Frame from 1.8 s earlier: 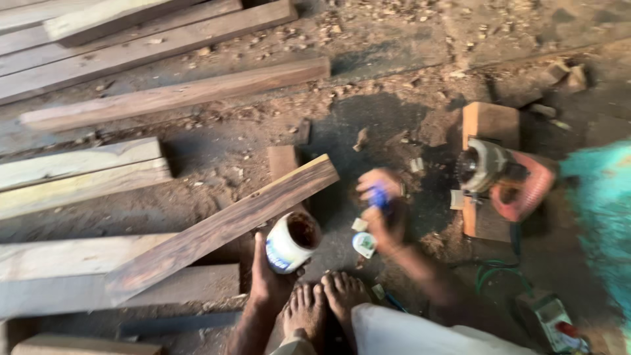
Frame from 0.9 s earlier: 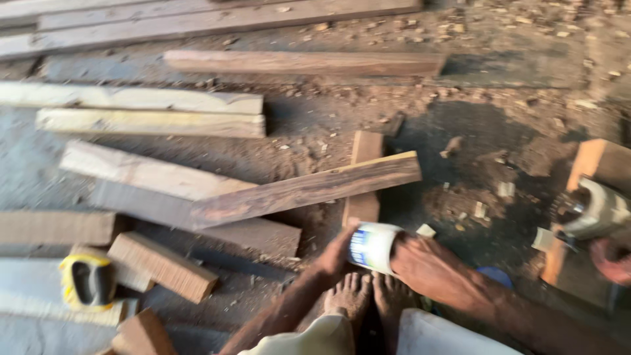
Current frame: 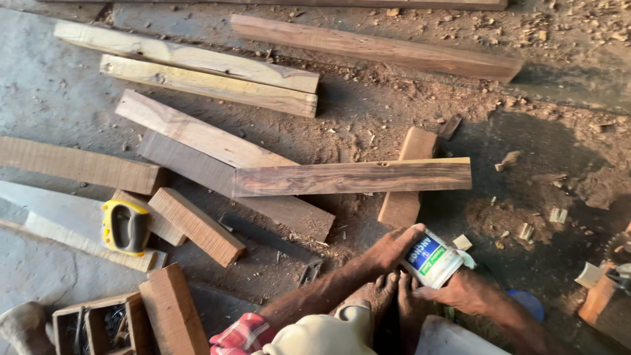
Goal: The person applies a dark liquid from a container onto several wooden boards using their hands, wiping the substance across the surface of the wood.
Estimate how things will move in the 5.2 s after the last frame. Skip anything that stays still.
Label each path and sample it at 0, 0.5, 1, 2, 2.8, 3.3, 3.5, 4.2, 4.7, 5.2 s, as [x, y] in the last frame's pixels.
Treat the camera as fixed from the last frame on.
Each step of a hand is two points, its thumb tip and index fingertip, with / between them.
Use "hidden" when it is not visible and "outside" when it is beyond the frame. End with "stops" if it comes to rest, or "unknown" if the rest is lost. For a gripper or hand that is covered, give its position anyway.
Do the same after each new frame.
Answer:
white plastic jar with blue-green label: [431, 258] [434, 257] [440, 270] [420, 264] [409, 256] stops
left hand: [418, 227]/[418, 238] [416, 225]/[421, 249] [424, 237]/[428, 265] [394, 230]/[403, 256] [348, 185]/[345, 167] [356, 190]/[340, 151] stops
right hand: [419, 295]/[418, 268] [420, 293]/[433, 282] [428, 306]/[420, 275] [501, 258]/[489, 246] [505, 238]/[502, 214] [503, 237]/[502, 216] [490, 242]/[495, 214] [502, 238]/[502, 210] [501, 236]/[507, 211] [504, 243]/[501, 218]

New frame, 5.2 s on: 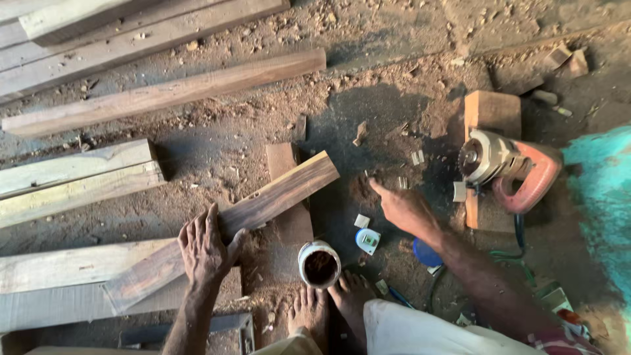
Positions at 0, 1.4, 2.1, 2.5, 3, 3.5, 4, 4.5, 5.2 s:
right hand: [391, 202]/[379, 183] [381, 204]/[375, 179] [379, 214]/[374, 186] [373, 214]/[366, 188] [375, 215]/[372, 189] [382, 216]/[379, 187] [377, 211]/[374, 183] [379, 210]/[376, 185] [382, 205]/[376, 183]

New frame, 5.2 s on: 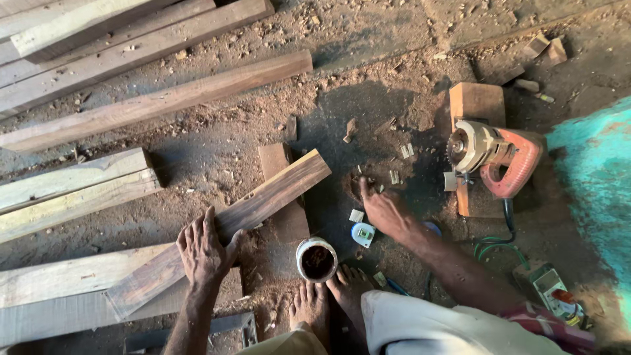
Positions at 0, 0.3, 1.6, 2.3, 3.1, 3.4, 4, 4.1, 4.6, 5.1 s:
left hand: [241, 236]/[207, 210] [241, 234]/[208, 208] [242, 233]/[208, 205] [240, 233]/[206, 206] [241, 233]/[206, 208] [242, 232]/[207, 206] [233, 230]/[208, 208] [228, 229]/[207, 210] [232, 230]/[206, 211] [234, 230]/[207, 211]
right hand: [375, 198]/[367, 178] [386, 194]/[371, 175] [379, 203]/[378, 180] [380, 207]/[370, 186] [375, 202]/[366, 188] [377, 196]/[371, 177] [368, 204]/[358, 190] [349, 205]/[335, 190] [274, 212]/[256, 188] [279, 212]/[252, 198]

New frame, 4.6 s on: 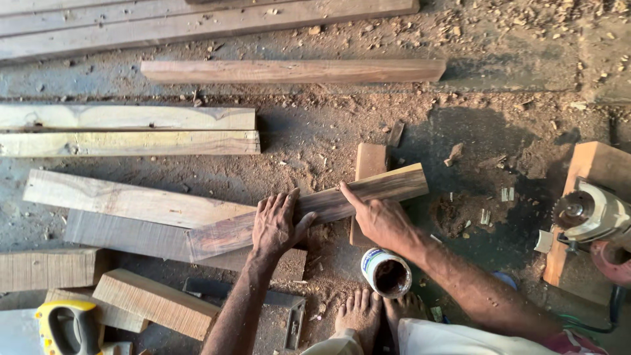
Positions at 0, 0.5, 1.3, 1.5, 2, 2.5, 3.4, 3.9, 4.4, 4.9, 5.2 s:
right hand: [359, 211]/[349, 182] [363, 212]/[343, 190] [355, 195]/[340, 174] [364, 210]/[342, 186] [348, 220]/[341, 192] [359, 214]/[348, 184] [355, 216]/[346, 187] [352, 214]/[344, 184] [359, 216]/[344, 188] [366, 207]/[351, 183] [363, 203]/[346, 177]

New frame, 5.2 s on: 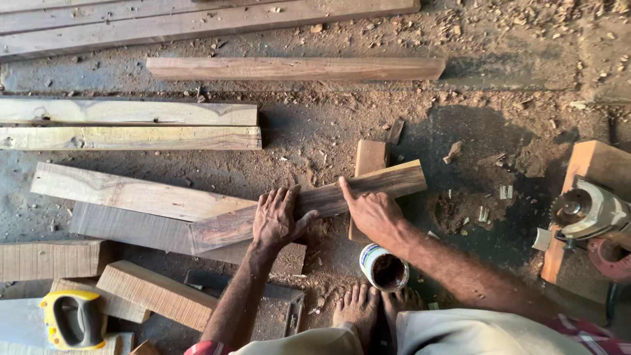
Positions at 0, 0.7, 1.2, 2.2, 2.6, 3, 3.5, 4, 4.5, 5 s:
right hand: [362, 199]/[346, 172] [358, 193]/[340, 179] [362, 194]/[349, 179] [363, 199]/[352, 180] [354, 211]/[347, 180] [370, 196]/[355, 183] [406, 300]/[395, 283] [400, 279]/[401, 280] [400, 286]/[401, 282] [359, 197]/[345, 178]

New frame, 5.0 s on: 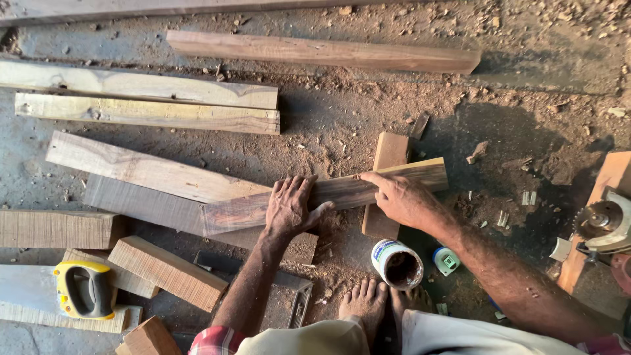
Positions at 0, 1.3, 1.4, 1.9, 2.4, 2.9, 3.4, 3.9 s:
right hand: [378, 193]/[365, 173] [379, 207]/[365, 176] [378, 205]/[366, 173] [375, 189]/[364, 173] [365, 181]/[362, 178] [381, 184]/[365, 173] [381, 190]/[363, 176] [373, 199]/[365, 200]

